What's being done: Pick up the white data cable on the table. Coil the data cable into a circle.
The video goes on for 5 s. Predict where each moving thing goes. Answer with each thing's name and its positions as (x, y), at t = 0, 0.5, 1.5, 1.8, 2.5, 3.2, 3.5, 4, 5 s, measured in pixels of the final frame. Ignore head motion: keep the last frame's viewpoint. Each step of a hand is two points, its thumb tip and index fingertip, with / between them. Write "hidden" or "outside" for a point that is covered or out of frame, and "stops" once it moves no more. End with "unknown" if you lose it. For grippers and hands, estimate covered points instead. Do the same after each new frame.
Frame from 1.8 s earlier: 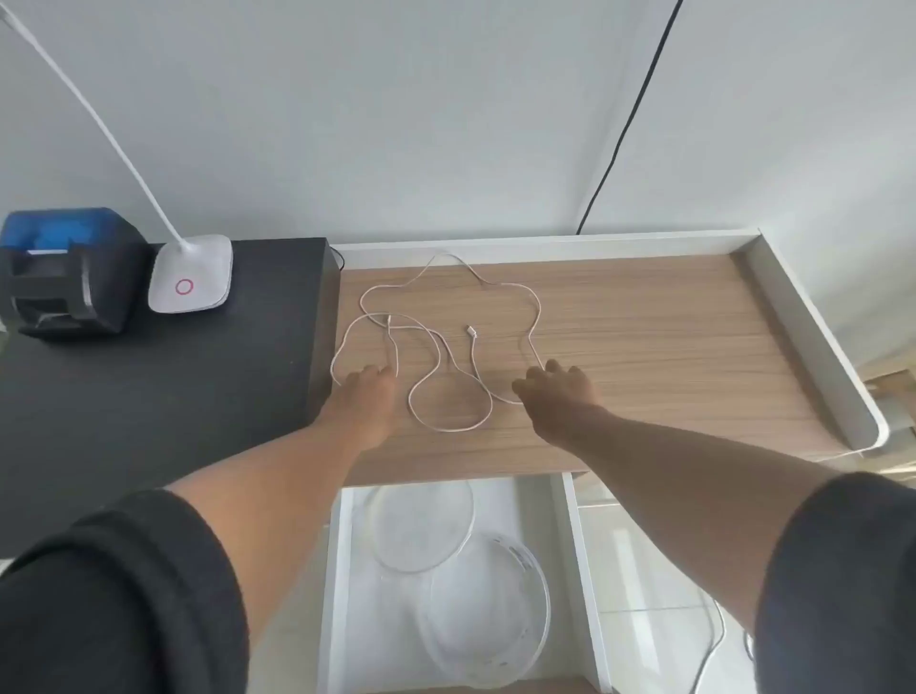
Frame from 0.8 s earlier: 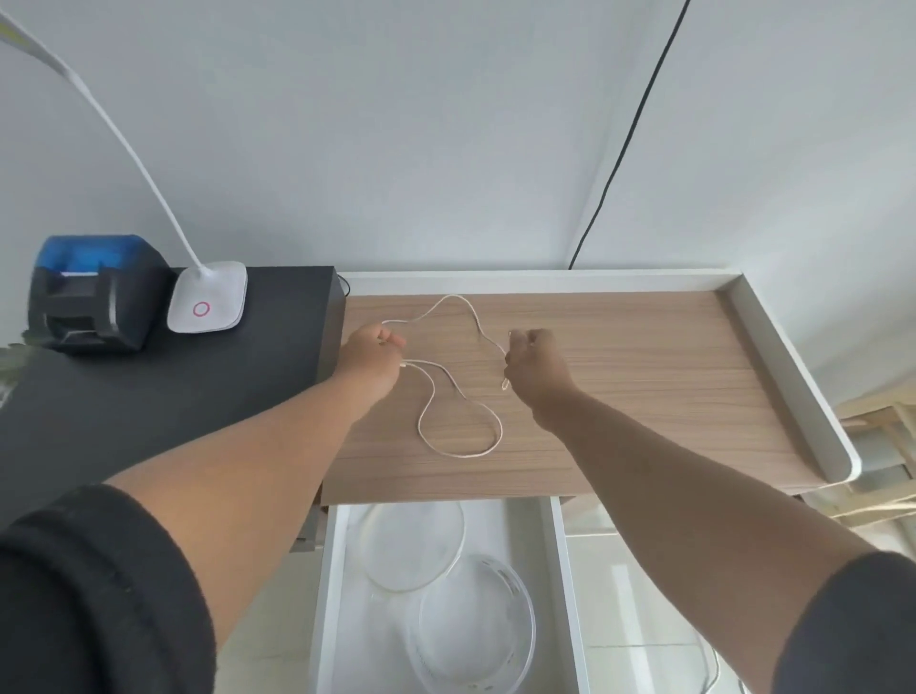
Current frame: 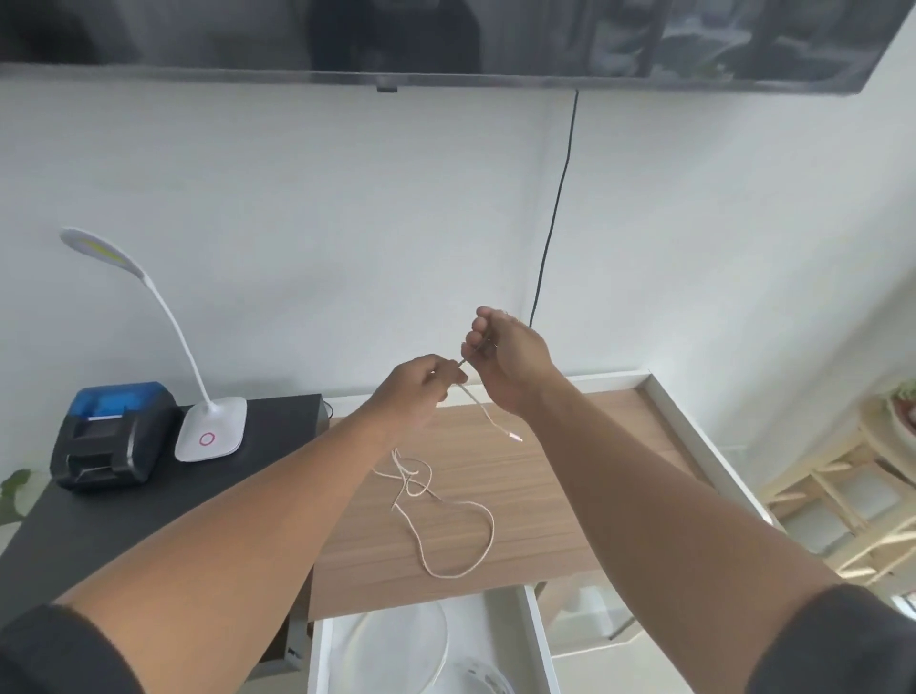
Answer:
white data cable: (418, 472) (412, 420) (444, 424) (456, 452) (441, 340) (413, 339) (441, 402) (480, 394) (460, 314)
left hand: (454, 360)/(464, 382) (433, 349)/(428, 380) (509, 382)/(480, 393) (549, 403)/(519, 425) (509, 229)/(496, 228) (534, 212)/(540, 248) (535, 282)/(533, 320) (517, 320)/(515, 361) (517, 190)/(507, 225)
right hand: (492, 321)/(477, 318) (553, 253)/(545, 241) (559, 158)/(555, 155) (582, 176)/(530, 162) (527, 203)/(473, 194) (554, 202)/(499, 207) (555, 181)/(527, 181) (560, 148)/(551, 136) (525, 220)/(482, 229)

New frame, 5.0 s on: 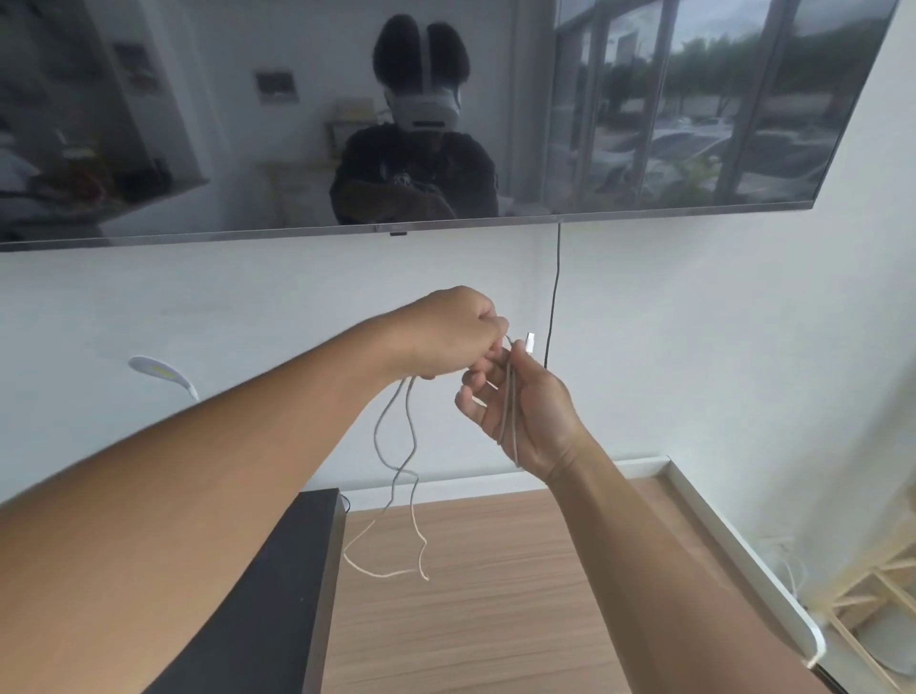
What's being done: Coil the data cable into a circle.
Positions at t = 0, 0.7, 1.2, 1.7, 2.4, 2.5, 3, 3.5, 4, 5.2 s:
white data cable: (458, 422) (499, 400) (495, 385) (491, 376) (486, 379) (488, 388) (499, 400) (491, 418) (491, 409) (502, 375)
left hand: (498, 321)/(492, 350) (496, 408)/(510, 423) (490, 391)/(496, 422) (505, 395)/(504, 401) (484, 409)/(482, 413) (484, 414)/(481, 419) (461, 435)/(473, 474) (475, 361)/(459, 392) (480, 338)/(483, 361) (430, 402)/(421, 443)
right hand: (510, 340)/(471, 352) (525, 320)/(485, 325) (512, 324)/(484, 320) (527, 284)/(490, 277) (506, 300)/(455, 298) (501, 306)/(462, 305) (514, 296)/(512, 301) (481, 340)/(454, 372) (493, 334)/(437, 361) (543, 266)/(538, 277)

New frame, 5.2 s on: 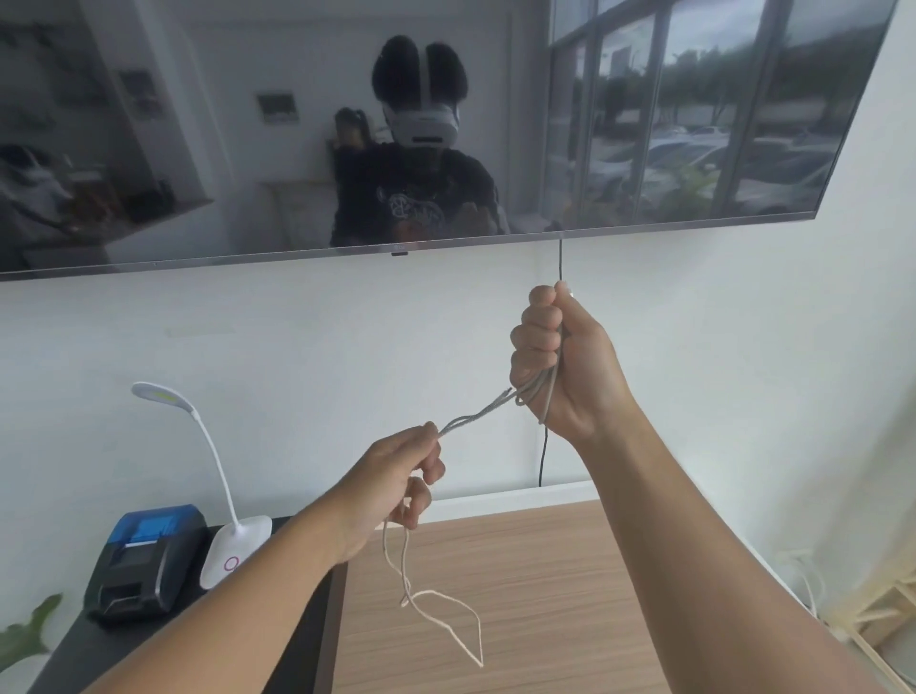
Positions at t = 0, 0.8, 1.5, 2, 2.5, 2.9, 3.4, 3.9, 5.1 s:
white data cable: (508, 398) (498, 424) (506, 395) (503, 401) (482, 435) (487, 437) (492, 403) (484, 407) (492, 418)
left hand: (435, 425)/(426, 468) (480, 336)/(482, 370) (472, 418)/(467, 453) (469, 446)/(460, 490) (435, 382)/(430, 418) (459, 359)/(465, 391) (469, 415)/(473, 440) (464, 446)/(465, 481) (465, 401)/(465, 434)
right hand: (547, 286)/(543, 298) (500, 348)/(450, 378) (520, 333)/(489, 344) (513, 328)/(505, 340) (484, 343)/(466, 373) (487, 377)/(441, 402) (507, 357)/(472, 387) (491, 348)/(452, 358) (498, 369)/(459, 377)

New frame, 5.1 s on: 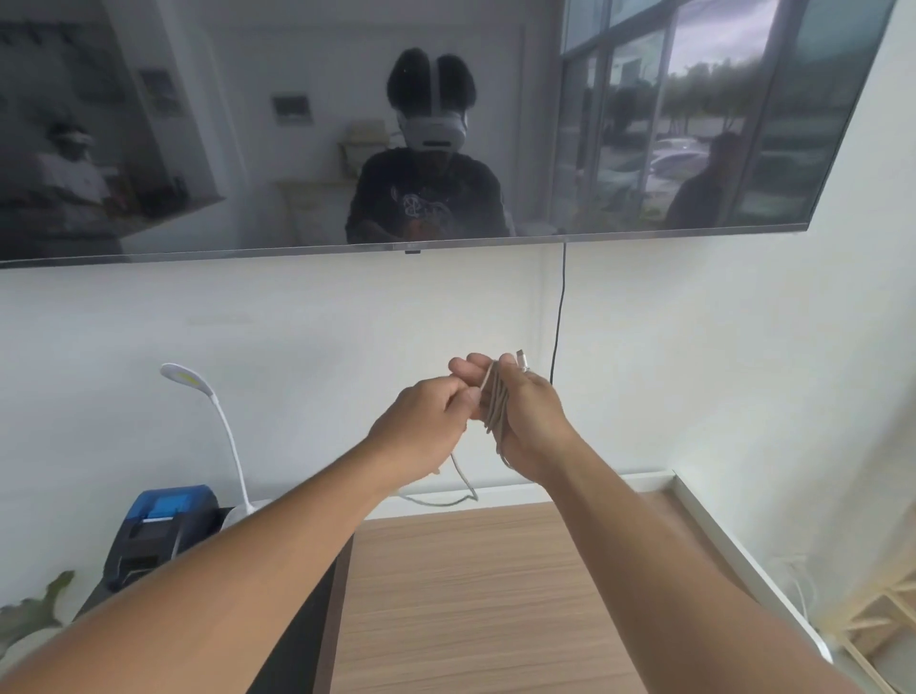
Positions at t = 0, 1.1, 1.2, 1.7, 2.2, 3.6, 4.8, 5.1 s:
white data cable: (495, 403) (477, 433) (482, 432) (501, 399) (507, 422) (502, 412) (480, 405) (482, 417)
left hand: (471, 386)/(470, 417) (446, 373)/(445, 401) (454, 376)/(455, 403) (462, 434)/(470, 463) (433, 454)/(441, 479) (471, 463)/(465, 467) (448, 418)/(468, 430) (429, 379)/(448, 383)
right hand: (502, 359)/(466, 366) (473, 400)/(446, 428) (483, 393)/(452, 416) (514, 354)/(485, 354) (503, 351)/(494, 360) (501, 356)/(480, 352) (486, 356)/(474, 376) (472, 386)/(455, 408)

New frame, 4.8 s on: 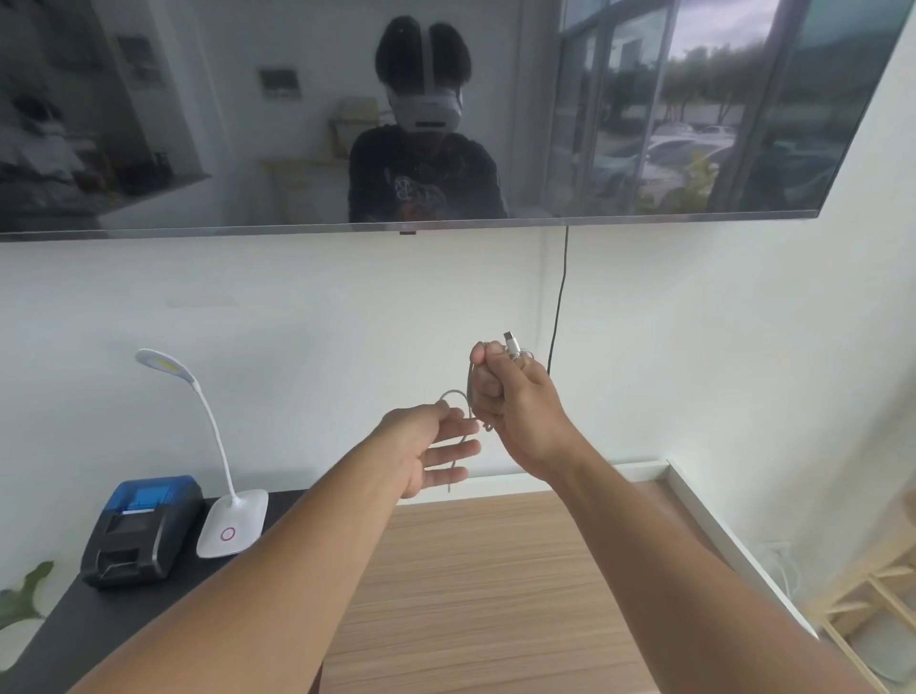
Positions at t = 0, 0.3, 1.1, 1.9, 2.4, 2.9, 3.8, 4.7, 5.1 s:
white data cable: (479, 396) (481, 409) (482, 399) (480, 428) (483, 429) (478, 443) (487, 440) (475, 441) (454, 446)
left hand: (445, 410)/(466, 422) (425, 368)/(445, 373) (421, 346)/(449, 353) (465, 402)/(461, 410) (468, 376)/(485, 378) (467, 401)/(481, 404) (459, 404)/(461, 406) (451, 447)/(459, 426) (429, 447)/(434, 433)
right hand: (487, 345)/(475, 367) (471, 377)/(454, 401) (485, 361)/(453, 367) (464, 377)/(441, 397) (484, 372)/(481, 392) (476, 382)/(475, 402) (486, 389)/(474, 424) (506, 365)/(501, 409) (472, 408)/(474, 438)

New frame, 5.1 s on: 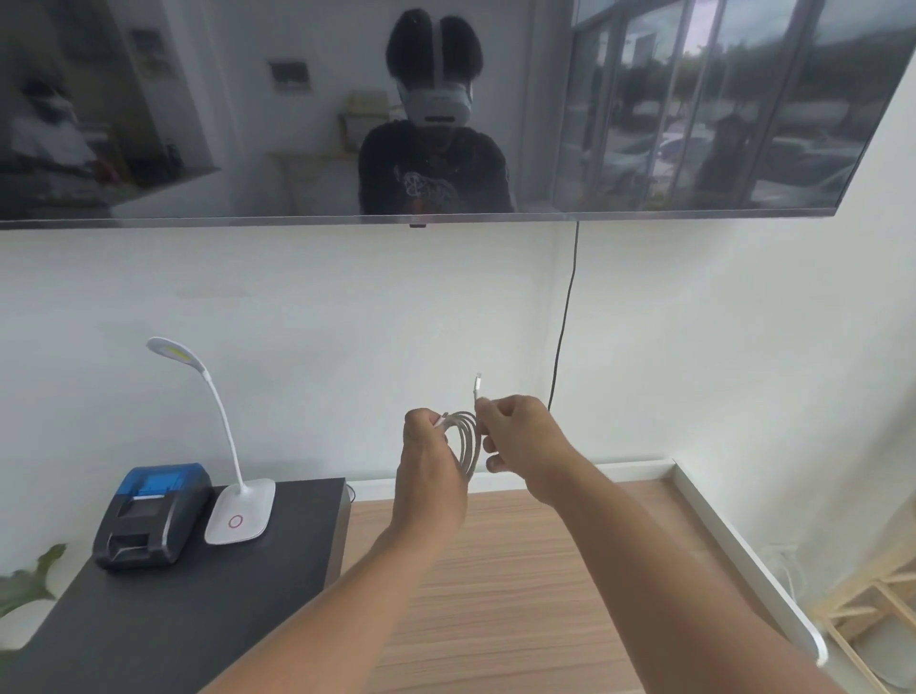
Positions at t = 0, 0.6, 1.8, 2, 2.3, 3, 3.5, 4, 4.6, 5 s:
left hand: (437, 440)/(441, 426) (439, 422)/(454, 432) (460, 406)/(476, 438) (456, 406)/(475, 433) (452, 412)/(465, 442) (442, 413)/(446, 440) (440, 416)/(446, 439) (441, 412)/(444, 437) (441, 390)/(454, 416) (446, 402)/(459, 430)
right hand: (480, 402)/(482, 432) (491, 425)/(465, 432) (486, 408)/(475, 438) (481, 401)/(466, 414) (484, 389)/(483, 395) (461, 403)/(459, 419) (466, 441)/(483, 429) (460, 446)/(445, 434) (471, 409)/(449, 417) (462, 412)/(458, 416)

